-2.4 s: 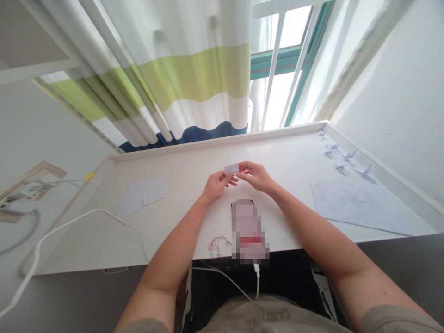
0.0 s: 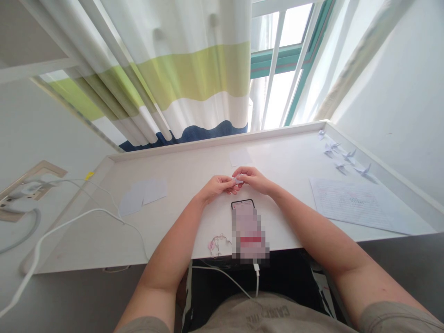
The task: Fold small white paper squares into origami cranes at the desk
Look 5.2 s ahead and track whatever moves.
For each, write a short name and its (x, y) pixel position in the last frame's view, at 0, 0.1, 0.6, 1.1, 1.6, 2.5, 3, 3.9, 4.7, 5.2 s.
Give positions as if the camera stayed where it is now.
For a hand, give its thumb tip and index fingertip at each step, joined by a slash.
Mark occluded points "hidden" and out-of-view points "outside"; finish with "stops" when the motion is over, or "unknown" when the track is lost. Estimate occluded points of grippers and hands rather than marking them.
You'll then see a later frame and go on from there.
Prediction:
left hand: (239, 182)/(237, 187) (239, 182)/(237, 187) (235, 179)/(236, 185) (237, 179)/(237, 185) (240, 181)/(239, 187) (237, 173)/(235, 179) (237, 174)/(234, 179) (236, 170)/(228, 174) (237, 172)/(229, 178) (237, 173)/(240, 186)

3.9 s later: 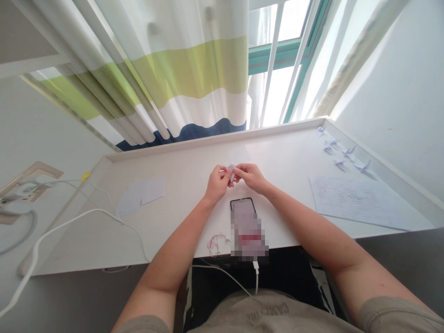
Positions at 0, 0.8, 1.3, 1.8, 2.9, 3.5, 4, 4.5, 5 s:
left hand: (235, 168)/(227, 173) (236, 170)/(228, 177) (236, 172)/(239, 184) (238, 176)/(240, 182) (239, 175)/(237, 181) (238, 174)/(237, 182) (233, 170)/(230, 177) (232, 169)/(231, 174) (234, 172)/(232, 172)

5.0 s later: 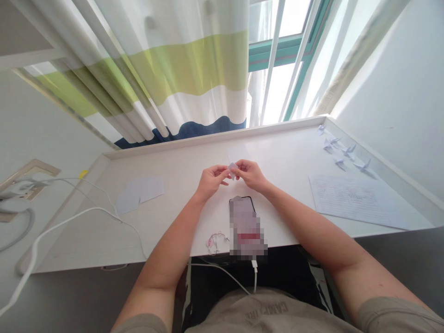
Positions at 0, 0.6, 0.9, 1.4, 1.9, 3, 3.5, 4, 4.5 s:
right hand: (230, 169)/(234, 172) (232, 168)/(235, 165) (231, 169)/(231, 161) (231, 169)/(230, 161) (233, 166)/(233, 172) (230, 169)/(231, 173) (231, 167)/(233, 175) stops

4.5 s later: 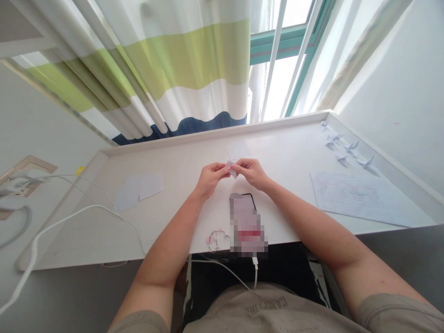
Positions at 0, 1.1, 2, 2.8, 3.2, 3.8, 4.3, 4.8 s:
left hand: (232, 166)/(230, 168) (234, 165)/(230, 171) (236, 163)/(231, 170) (234, 164)/(229, 171) (235, 163)/(237, 173) (237, 166)/(235, 175) stops

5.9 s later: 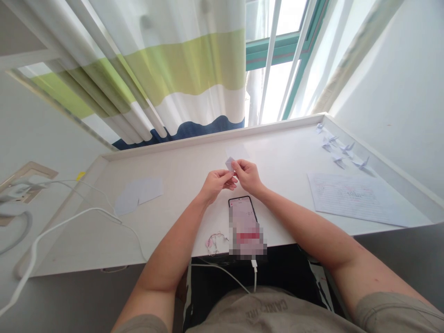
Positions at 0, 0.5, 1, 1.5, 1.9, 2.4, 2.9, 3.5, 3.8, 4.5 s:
small white folded paper: (230, 165) (228, 167) (230, 165) (229, 172) (230, 178) (229, 179) (230, 180) (231, 182) stops
left hand: (237, 171)/(236, 177) (224, 172)/(224, 178) (230, 169)/(226, 165) (228, 170)/(226, 170) (226, 175)/(228, 175) (228, 177)/(225, 180) (227, 180)/(228, 176) (228, 179)/(227, 181) (228, 180)/(229, 180) (228, 183)/(233, 186)
right hand: (232, 161)/(235, 173) (229, 165)/(231, 157) (232, 167)/(232, 165) (229, 169)/(230, 166) (231, 180)/(227, 176) (233, 180)/(230, 179) (232, 179)/(230, 175) (232, 179)/(229, 181) (234, 179)/(231, 179) (239, 180)/(234, 181)

